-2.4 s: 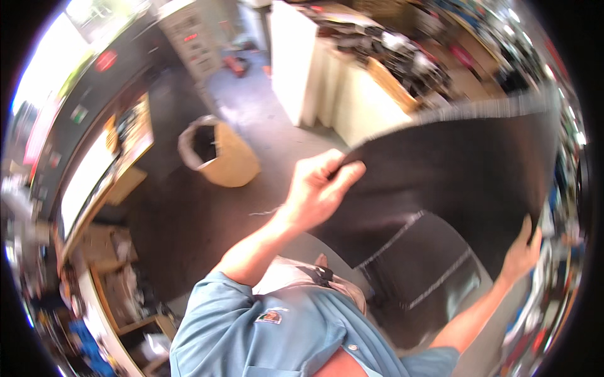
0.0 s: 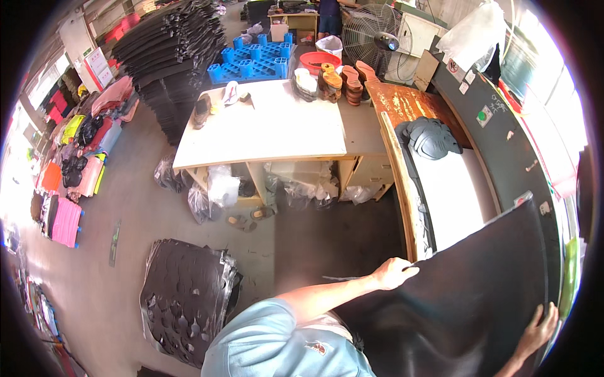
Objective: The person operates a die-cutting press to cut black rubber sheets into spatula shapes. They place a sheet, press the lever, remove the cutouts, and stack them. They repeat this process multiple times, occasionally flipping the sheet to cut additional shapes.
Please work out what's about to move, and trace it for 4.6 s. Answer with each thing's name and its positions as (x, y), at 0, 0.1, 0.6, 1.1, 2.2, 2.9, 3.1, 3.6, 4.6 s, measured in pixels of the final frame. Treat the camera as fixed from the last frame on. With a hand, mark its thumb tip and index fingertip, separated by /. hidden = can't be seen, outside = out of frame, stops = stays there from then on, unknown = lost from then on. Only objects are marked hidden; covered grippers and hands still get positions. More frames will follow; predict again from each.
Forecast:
large black rubber sheet: (458, 306) (445, 301) (449, 307) (469, 306) (461, 298) (456, 289) (463, 287) (466, 292) (461, 289)
left hand: (416, 269)/(402, 277) (417, 264)/(404, 271) (415, 248)/(405, 255) (455, 208)/(446, 209) (450, 208)/(448, 198) (475, 195)/(468, 185) (468, 200)/(465, 189) (477, 224)/(480, 214) (458, 249)/(468, 239)

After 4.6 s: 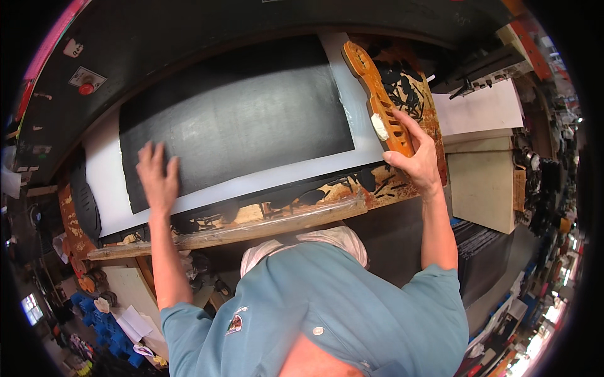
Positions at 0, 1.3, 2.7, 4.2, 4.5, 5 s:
large black rubber sheet: (236, 123) (204, 130) (255, 118) (214, 121) stops
orange sole-shaped cutting die: (379, 102) (238, 118) (166, 149) (165, 126) (163, 127) (149, 144)
worn wooden sliding press tray: (255, 174) (255, 174) (255, 174) (255, 174) (255, 174) (195, 178)
left hand: (175, 159)/(161, 144) (133, 165)/(132, 159) (129, 157)/(126, 155) (140, 150)/(137, 140) (140, 151)/(138, 142) (183, 213)/(178, 217)
right hand: (384, 156)/(388, 110) (237, 185)/(238, 136) (354, 94)/(366, 111) (157, 177)/(148, 152) (157, 175)/(149, 154) (219, 100)/(223, 105)

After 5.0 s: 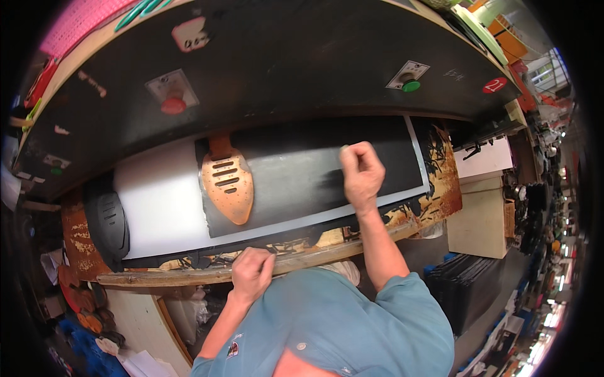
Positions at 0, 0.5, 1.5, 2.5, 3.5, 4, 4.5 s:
orange sole-shaped cutting die: (226, 174) (226, 174) (226, 174) (275, 233) (337, 238) stops
worn wooden sliding press tray: (269, 217) (260, 187) (244, 201) (258, 266) stops
black slotted rubber cutout: hidden hidden hidden hidden (243, 231) (261, 242) (243, 233)
left hand: (268, 252)/(264, 255) (255, 205)/(246, 218) (259, 222)/(251, 233) (236, 269)/(226, 254) (225, 296)/(221, 281) (250, 257)/(251, 258) (205, 266)/(206, 253)
right hand: (342, 150)/(343, 154) (389, 147)/(390, 155) (355, 201)/(357, 206) (276, 284)/(269, 231) (334, 283)/(337, 239) (268, 232)/(270, 203) (326, 182)/(313, 177)

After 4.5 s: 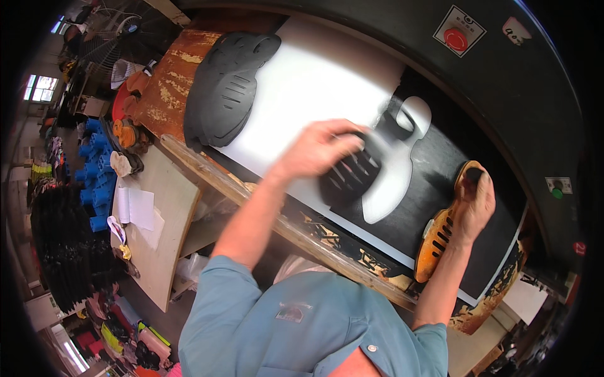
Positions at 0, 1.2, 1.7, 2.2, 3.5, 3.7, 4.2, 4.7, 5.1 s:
orange sole-shaped cutting die: (445, 224) (443, 176) (437, 171) (417, 185) (417, 185) (417, 185) (381, 210) (390, 259) (394, 257)
worn wooden sliding press tray: (316, 184) (316, 184) (316, 184) (384, 216) (390, 183) (385, 192) (341, 208) stops
black slotted rubber cutout: (366, 158) (219, 92) stops
left hand: (355, 143)/(364, 135) (385, 201)/(400, 180) (373, 221)/(384, 212) (362, 238)/(357, 240) (368, 202)/(356, 196) (356, 237)/(344, 229) (350, 210)/(364, 195) (342, 235)/(355, 217) (351, 262)/(358, 241)
right hand: (484, 177)/(476, 166) (412, 213)/(441, 188) (403, 204)/(437, 179) (452, 224)/(469, 218) (434, 247)/(432, 250) (419, 255)/(419, 255) (347, 236)/(383, 218) (359, 283)/(392, 251) (362, 286)/(395, 248)

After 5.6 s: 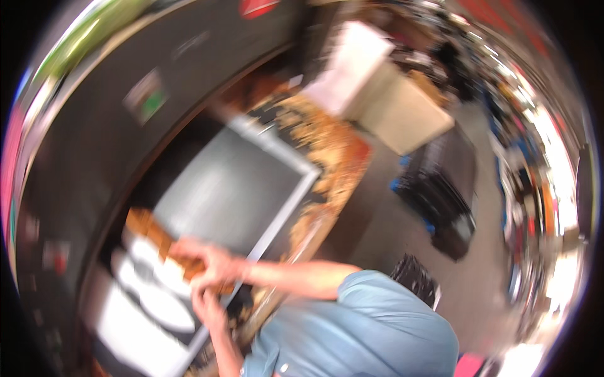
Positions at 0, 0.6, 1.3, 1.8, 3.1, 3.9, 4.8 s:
orange sole-shaped cutting die: (170, 247) (156, 204) (160, 192) (160, 192) (135, 191) (131, 223) (131, 223)
worn wooden sliding press tray: (208, 283) (208, 283) (208, 283) (208, 283) (208, 283) (201, 255) (191, 234)
black slotted rubber cutout: hidden (178, 259) (182, 251) (190, 223) (108, 354) stops
left hand: (206, 285)/(209, 280) (139, 293)/(143, 284) (118, 244)/(129, 239) (135, 236)/(128, 219) (121, 275)/(108, 269) (196, 290)/(196, 297) (171, 261)/(172, 278)
right hand: (191, 287)/(172, 251) (172, 219)/(165, 194) (130, 220)/(127, 202) (136, 210)/(133, 203) (184, 219)/(166, 187) (172, 176)/(169, 166) (226, 187)/(230, 188)

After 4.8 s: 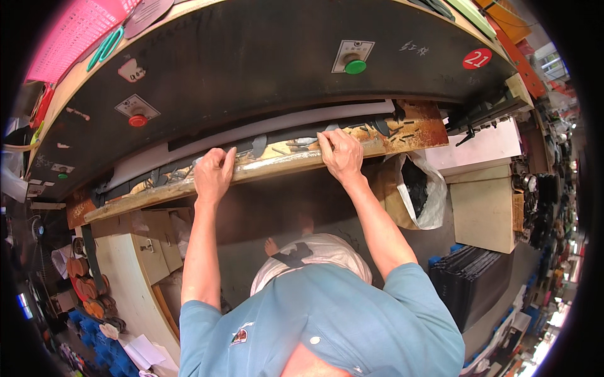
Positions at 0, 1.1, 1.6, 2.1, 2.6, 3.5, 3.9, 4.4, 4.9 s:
orange sole-shaped cutting die: (238, 96) (238, 96) (242, 83) (265, 86) (287, 94) (335, 120) (323, 110) (302, 98) (298, 102)
worn wooden sliding press tray: (260, 149) (243, 184) (237, 180) (237, 180) (237, 180) (237, 180) (237, 180) (237, 180) (256, 181)
black slotted rubber cutout: hidden hidden hidden (274, 100) (232, 122) (106, 162) stops
left hand: (234, 151)/(222, 163) (223, 203)/(215, 211) (245, 123)/(245, 109) (293, 153)/(279, 113) (204, 141)/(212, 140) (99, 173)/(91, 173) (203, 138)/(199, 124) (203, 137)/(201, 125) (259, 189)/(258, 190)
right hand: (321, 136)/(323, 139) (334, 90)/(343, 85) (261, 140)/(271, 107) (279, 119)/(289, 107) (298, 117)/(302, 104) (364, 119)/(367, 113) (310, 142)/(324, 111) (296, 127)/(304, 98) (293, 126)/(307, 102)

